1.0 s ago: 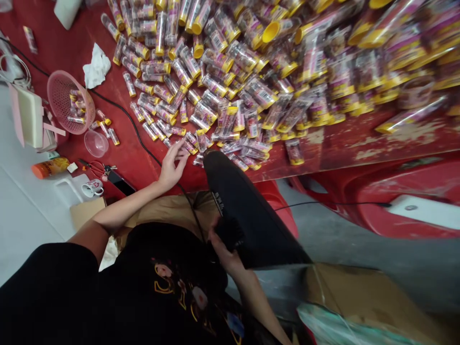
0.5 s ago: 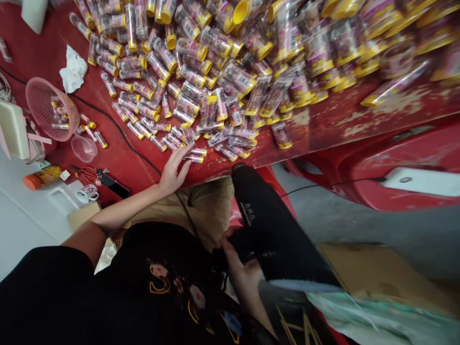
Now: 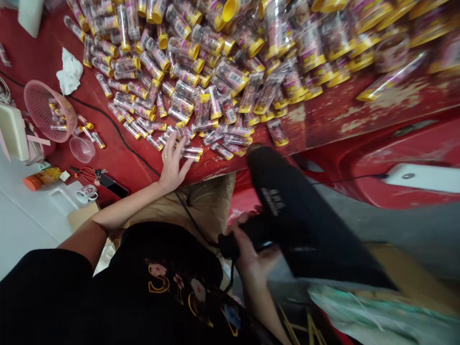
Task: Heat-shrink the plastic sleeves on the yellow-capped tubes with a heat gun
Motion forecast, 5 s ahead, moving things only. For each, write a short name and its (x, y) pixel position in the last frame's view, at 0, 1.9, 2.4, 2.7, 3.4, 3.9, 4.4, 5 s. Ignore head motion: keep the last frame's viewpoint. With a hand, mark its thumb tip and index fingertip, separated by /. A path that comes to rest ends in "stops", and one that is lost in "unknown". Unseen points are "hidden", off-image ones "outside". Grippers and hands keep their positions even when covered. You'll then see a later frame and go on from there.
black heat gun: hidden hidden outside outside hidden outside (183, 32) (146, 90)
pile of yellow-capped tubes: (226, 59) (198, 23) outside outside outside outside outside (173, 6)
left hand: (192, 163)/(186, 138) (168, 124)/(161, 97) (219, 114)/(231, 87) (175, 115)/(164, 91) (244, 2)/outside (139, 75)/(140, 58) (128, 123)/(126, 110) (142, 137)/(134, 126)

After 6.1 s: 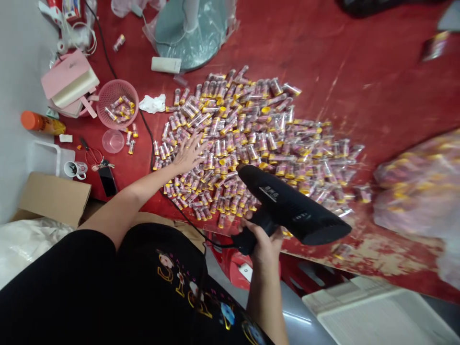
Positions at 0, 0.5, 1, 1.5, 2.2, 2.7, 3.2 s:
black heat gun: (283, 204) (368, 199) (350, 166) (306, 129) (372, 106) (334, 87) (239, 122)
pile of yellow-capped tubes: (241, 149) (259, 144) (267, 144) (255, 151) (259, 139) (264, 140) (229, 158)
left hand: (205, 159)/(210, 143) (261, 150)/(274, 139) (249, 120)/(253, 106) (230, 127)/(231, 111) (252, 118)/(258, 107) (182, 144)/(184, 133) (154, 181)/(151, 175)
right hand: (242, 218)/(254, 213) (308, 210)/(318, 209) (305, 180)/(308, 180) (272, 154)/(279, 149) (316, 130)/(328, 126) (286, 119)/(296, 113) (221, 150)/(229, 142)

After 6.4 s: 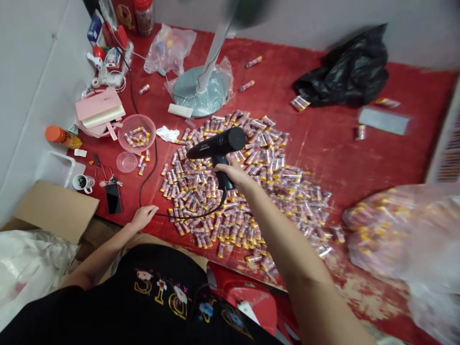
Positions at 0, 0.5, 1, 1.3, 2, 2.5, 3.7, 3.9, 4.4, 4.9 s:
black heat gun: (276, 146) (273, 162) (300, 123) (293, 114) (301, 165) (272, 192) (269, 173) (245, 193) (241, 228) (250, 269)
pile of yellow-capped tubes: (234, 192) (235, 184) (245, 183) (237, 182) (239, 187) (242, 192) (243, 184) (244, 175) (243, 183) (250, 186)
left hand: (156, 209)/(159, 210) (200, 163)/(194, 145) (223, 188)/(227, 178) (202, 209)/(205, 204) (180, 221)/(184, 221) (190, 196)/(187, 179) (186, 183)/(178, 165) (193, 175)/(187, 161) (187, 221)/(194, 205) (200, 188)/(211, 181)

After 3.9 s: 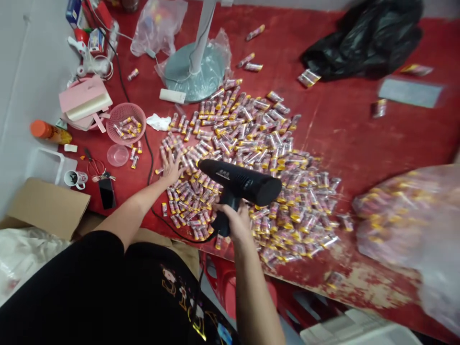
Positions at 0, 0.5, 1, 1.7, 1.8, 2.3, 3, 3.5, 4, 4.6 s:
black heat gun: (237, 183) (234, 221) (243, 264) (260, 277) (262, 278) (258, 221) (236, 235) (240, 299) (226, 266) (312, 314)
pile of yellow-capped tubes: (241, 163) (239, 172) (247, 174) (255, 175) (257, 174) (254, 172) (240, 169) (247, 172) (250, 177) (262, 175)
left hand: (187, 166)/(181, 151) (182, 214)/(189, 198) (195, 179)/(206, 172) (221, 198)/(232, 186) (217, 192)/(226, 178) (171, 178)/(171, 164) (173, 188)/(177, 177) (193, 242)/(206, 245) (178, 204)/(189, 208) (189, 213)/(196, 202)
right hand: (218, 202)/(226, 197) (207, 235)/(217, 232) (210, 273)/(216, 270) (227, 281)/(235, 273) (229, 281)/(237, 273) (230, 228)/(238, 225) (212, 240)/(221, 238) (209, 294)/(219, 290) (202, 271)/(209, 263) (267, 291)/(274, 294)

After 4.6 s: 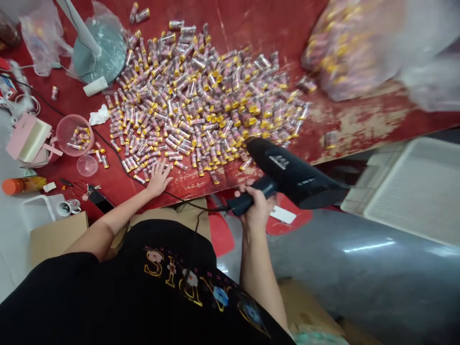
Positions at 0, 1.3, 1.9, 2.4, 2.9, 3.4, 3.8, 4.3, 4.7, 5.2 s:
black heat gun: (286, 175) (289, 10) (240, 12) (294, 41) outside outside (370, 71) (338, 67) (321, 64) (271, 54)
pile of yellow-capped tubes: (201, 105) (189, 105) (189, 105) (189, 105) (189, 105) (189, 105) (196, 101) (206, 102) (206, 101) (200, 101)
left hand: (172, 177)/(172, 164) (168, 168)/(169, 172) (167, 166)/(168, 162) (172, 172)/(173, 170) (175, 157)/(176, 155) (179, 152)/(179, 150) (219, 128)/(215, 116) (243, 112)/(254, 88) (232, 67)/(233, 57) (192, 99)/(188, 87)
right hand: (246, 186)/(256, 185) (260, 67)/(270, 52) (227, 58)/(232, 44) (265, 88)/(274, 76) (251, 38)/(259, 15) (235, 39)/(239, 26) (308, 107)/(316, 107) unknown

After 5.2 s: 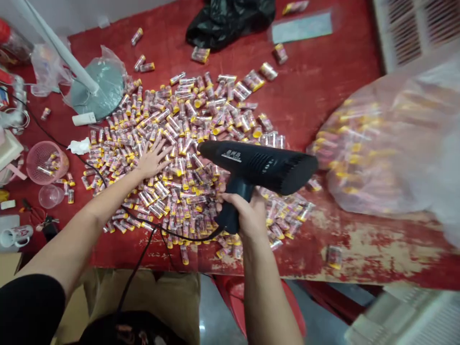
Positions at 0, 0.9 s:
black heat gun: (252, 167) (260, 93)
left hand: (173, 163)/(175, 147) (175, 146)/(176, 129)
right hand: (221, 187)/(230, 183) (232, 130)/(247, 124)

